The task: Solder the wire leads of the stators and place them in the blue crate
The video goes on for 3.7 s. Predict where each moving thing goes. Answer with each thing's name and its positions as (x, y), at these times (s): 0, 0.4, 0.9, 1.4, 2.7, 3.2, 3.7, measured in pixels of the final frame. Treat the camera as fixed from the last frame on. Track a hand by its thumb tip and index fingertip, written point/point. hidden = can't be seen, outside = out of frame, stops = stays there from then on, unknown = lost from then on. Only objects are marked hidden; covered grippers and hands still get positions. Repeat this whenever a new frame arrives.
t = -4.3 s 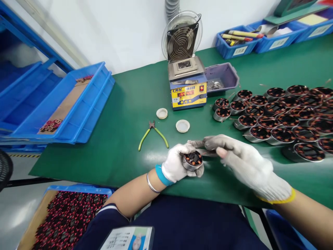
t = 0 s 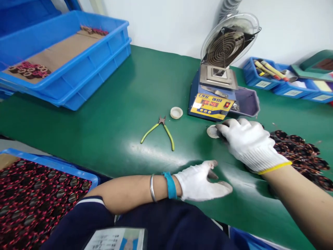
copper-wound stator in metal ring: (211, 144) (212, 148) (261, 94) (242, 68) outside hidden hidden
copper-wound stator in metal ring: (290, 194) (290, 194) (290, 194) (290, 194) (290, 194) (290, 194) (279, 176)
left hand: (232, 195)/(215, 163) (236, 208)/(223, 190) (236, 213)/(223, 180) (237, 211)/(222, 177) (228, 191)/(213, 170) (234, 199)/(214, 174) (227, 198)/(219, 180)

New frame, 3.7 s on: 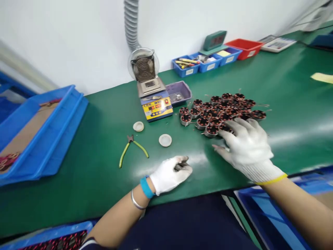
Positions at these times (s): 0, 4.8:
left hand: (191, 171)/(188, 161) (108, 162)/(113, 144)

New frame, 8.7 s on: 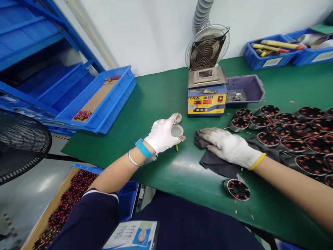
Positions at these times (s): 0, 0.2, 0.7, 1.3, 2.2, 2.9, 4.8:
small white round dish: (177, 131) (178, 130) (191, 131) (213, 138) (197, 140) (214, 130) (172, 138)
dark grey cloth: (219, 155) (209, 145) (219, 153) (220, 159) (217, 156) hidden (223, 143)
left hand: (183, 137)/(179, 116) (183, 136)/(180, 115) (195, 140)/(193, 115) (214, 145)/(218, 125) (198, 149)/(198, 134) (215, 139)/(215, 124) (178, 146)/(175, 131)
right hand: (204, 142)/(196, 132) (199, 135)/(195, 124) (217, 140)/(211, 128) (219, 148)/(216, 134) (219, 148)/(215, 134) unknown

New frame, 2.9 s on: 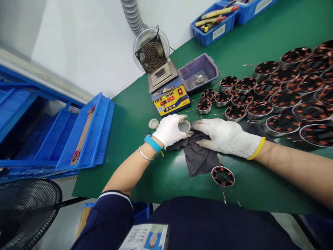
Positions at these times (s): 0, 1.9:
small white round dish: (184, 126) (153, 147)
left hand: (190, 133)/(186, 117) (160, 153)/(154, 139)

